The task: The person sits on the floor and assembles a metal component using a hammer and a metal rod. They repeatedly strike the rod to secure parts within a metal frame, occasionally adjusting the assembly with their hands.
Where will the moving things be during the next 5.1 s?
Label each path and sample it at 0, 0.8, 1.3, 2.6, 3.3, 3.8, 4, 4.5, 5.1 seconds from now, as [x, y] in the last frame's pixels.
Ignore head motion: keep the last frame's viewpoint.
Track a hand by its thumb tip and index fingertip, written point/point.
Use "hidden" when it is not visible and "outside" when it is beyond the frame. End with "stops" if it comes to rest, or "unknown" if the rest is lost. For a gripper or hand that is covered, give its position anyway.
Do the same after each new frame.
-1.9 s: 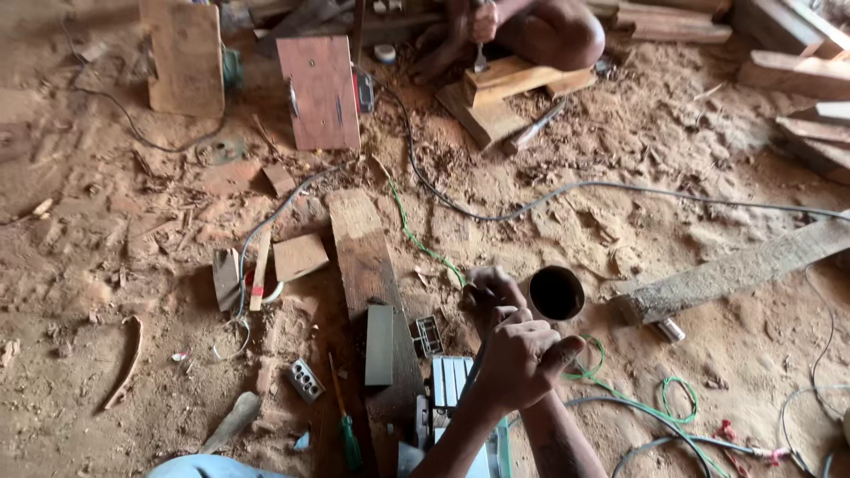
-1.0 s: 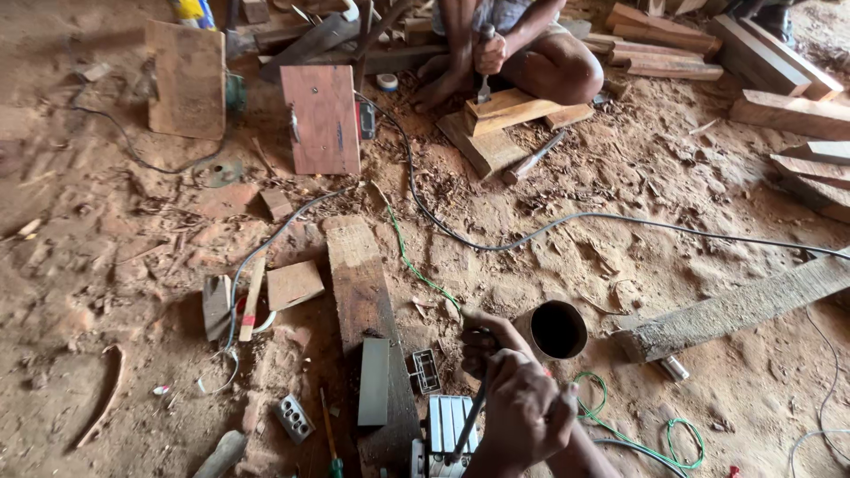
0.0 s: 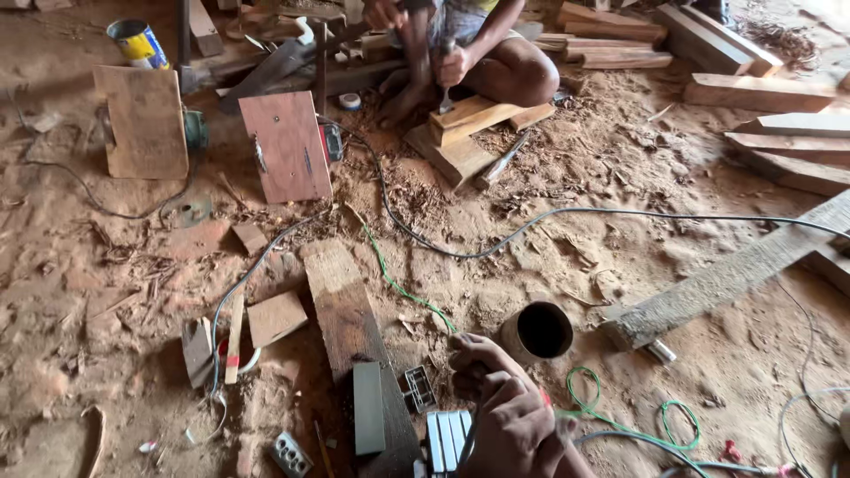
T-handle metal socket wrench: [471, 432] [499, 419] [486, 409] [464, 404] [473, 401] [466, 457] [499, 449] outside outside
left hand: [577, 415]/[556, 394] [516, 378]/[432, 329] [456, 345]/[423, 336] [475, 362]/[473, 377] [486, 362]/[483, 371] [444, 403]/[470, 427] [465, 406]/[488, 434] outside outside
right hand: [482, 357]/[467, 345] [440, 381]/[431, 347] [457, 370]/[451, 382] [476, 426]/[464, 427] [469, 415]/[462, 414] outside outside outside outside/[485, 462]

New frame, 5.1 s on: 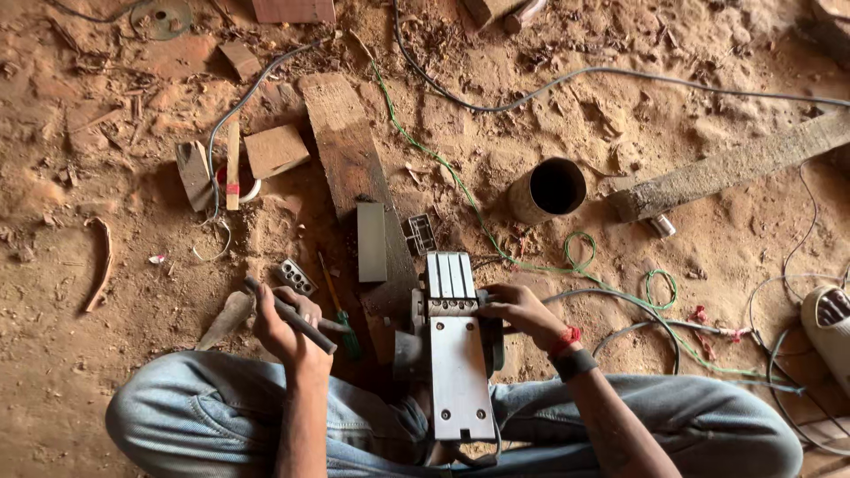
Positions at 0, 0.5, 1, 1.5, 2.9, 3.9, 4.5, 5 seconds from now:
T-handle metal socket wrench: [292, 316] [278, 332] [276, 313] [296, 301] hidden [316, 316] stops
metal blade clamp plate with holes: [295, 278] [295, 278] [295, 278] [295, 278] [295, 278] hidden [402, 288] [448, 286]
left hand: [257, 291]/[288, 301] [251, 297]/[282, 306] [248, 293]/[271, 298] [297, 287]/[307, 292] [317, 294]/[312, 307] [255, 272]/[244, 268] [382, 283]/[375, 277] [431, 291]/[425, 285]
right hand: [482, 309]/[480, 292] [478, 302]/[481, 293] [473, 313]/[485, 290] [475, 300]/[480, 293] [456, 304]/[455, 298] [462, 303]/[459, 295] [471, 295]/[466, 277] [478, 287]/[475, 280]

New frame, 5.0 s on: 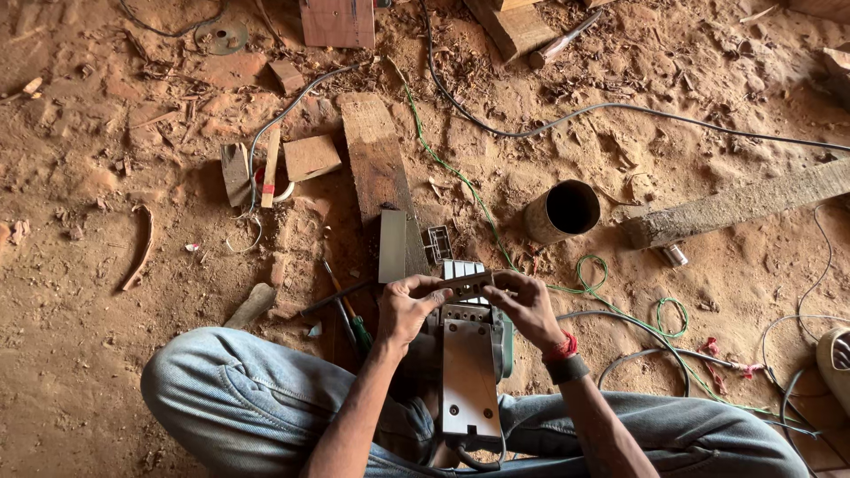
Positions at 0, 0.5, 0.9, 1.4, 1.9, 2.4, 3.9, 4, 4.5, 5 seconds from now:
metal blade clamp plate with holes: [464, 284] [515, 271] [516, 269] [515, 267] [513, 266] [509, 269] [476, 307] stops
left hand: [446, 292]/[440, 286] [441, 298]/[437, 304] [440, 290]/[440, 285] [436, 288]/[444, 277] [437, 287]/[442, 272] [436, 291]/[440, 271] [457, 300]/[450, 297] [457, 300]/[452, 298] [457, 305]/[446, 303] [456, 306]/[447, 308]
right hand: [491, 290]/[488, 285] [537, 266]/[534, 260] [537, 265]/[534, 261] [536, 263]/[533, 258] [532, 265]/[530, 258] [530, 265]/[528, 256] [500, 300]/[499, 300] [499, 299]/[500, 301] [498, 304]/[499, 302] [490, 310]/[497, 307]

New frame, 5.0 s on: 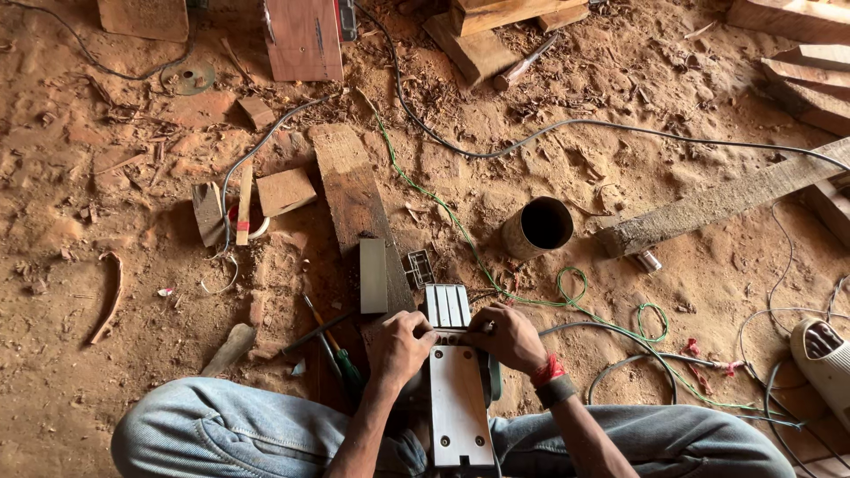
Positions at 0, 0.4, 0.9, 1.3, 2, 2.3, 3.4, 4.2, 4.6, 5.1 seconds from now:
left hand: [433, 333]/[425, 336] [435, 335]/[425, 338] [435, 332]/[429, 328] [434, 332]/[429, 329] [415, 313]/[409, 302] [413, 313]/[408, 301] [410, 310]/[405, 301] [410, 307]/[403, 294] stops
right hand: [467, 335]/[474, 331] [465, 337]/[474, 334] [467, 336]/[471, 331] [466, 335]/[470, 331] [528, 281]/[529, 277] [521, 272]/[517, 261] [521, 274]/[526, 275] [495, 290]/[503, 282] [504, 280]/[505, 281] [521, 262]/[524, 276]

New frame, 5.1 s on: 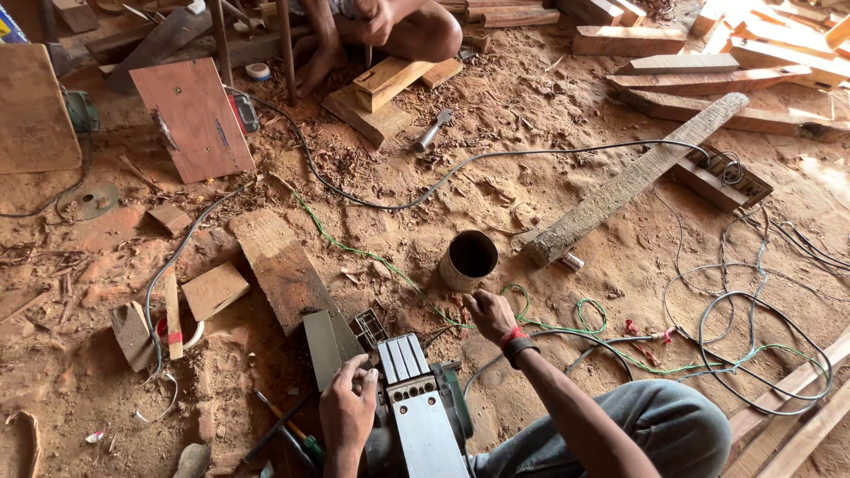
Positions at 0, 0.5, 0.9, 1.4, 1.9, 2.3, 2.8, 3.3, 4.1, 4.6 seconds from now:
metal blade clamp plate with holes: [413, 390] [413, 390] [403, 393] [402, 392] [394, 387] [394, 386] [392, 385] [402, 380] stops
left hand: [372, 375]/[362, 359] [369, 371]/[356, 354] [368, 373]/[355, 355] [373, 374]/[360, 357] [391, 389]/[384, 388] [395, 386]/[383, 388] [390, 386]/[383, 377] [396, 390]/[386, 372] [389, 383]/[394, 375] [391, 387]/[396, 374]
right hand: [467, 297]/[473, 309] [440, 330]/[438, 323] [406, 392]/[398, 386] [406, 400]/[401, 392] [399, 399]/[401, 388] [407, 386]/[404, 385] [402, 378]/[401, 376] [406, 380]/[409, 375] stops

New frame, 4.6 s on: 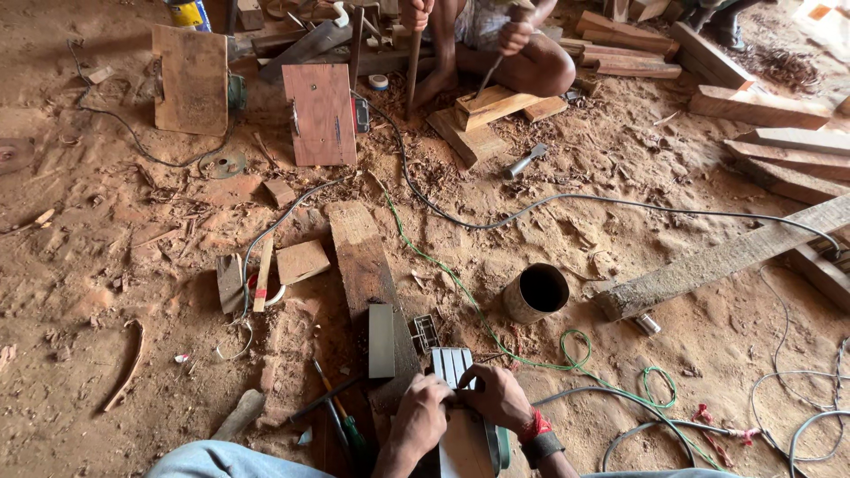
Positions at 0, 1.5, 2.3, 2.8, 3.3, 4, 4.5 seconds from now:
right hand: [458, 395]/[465, 385] [481, 401]/[477, 394] [469, 398]/[479, 398] [473, 400]/[478, 400] [472, 403]/[471, 395] [467, 402]/[482, 395] [469, 399]/[479, 393]

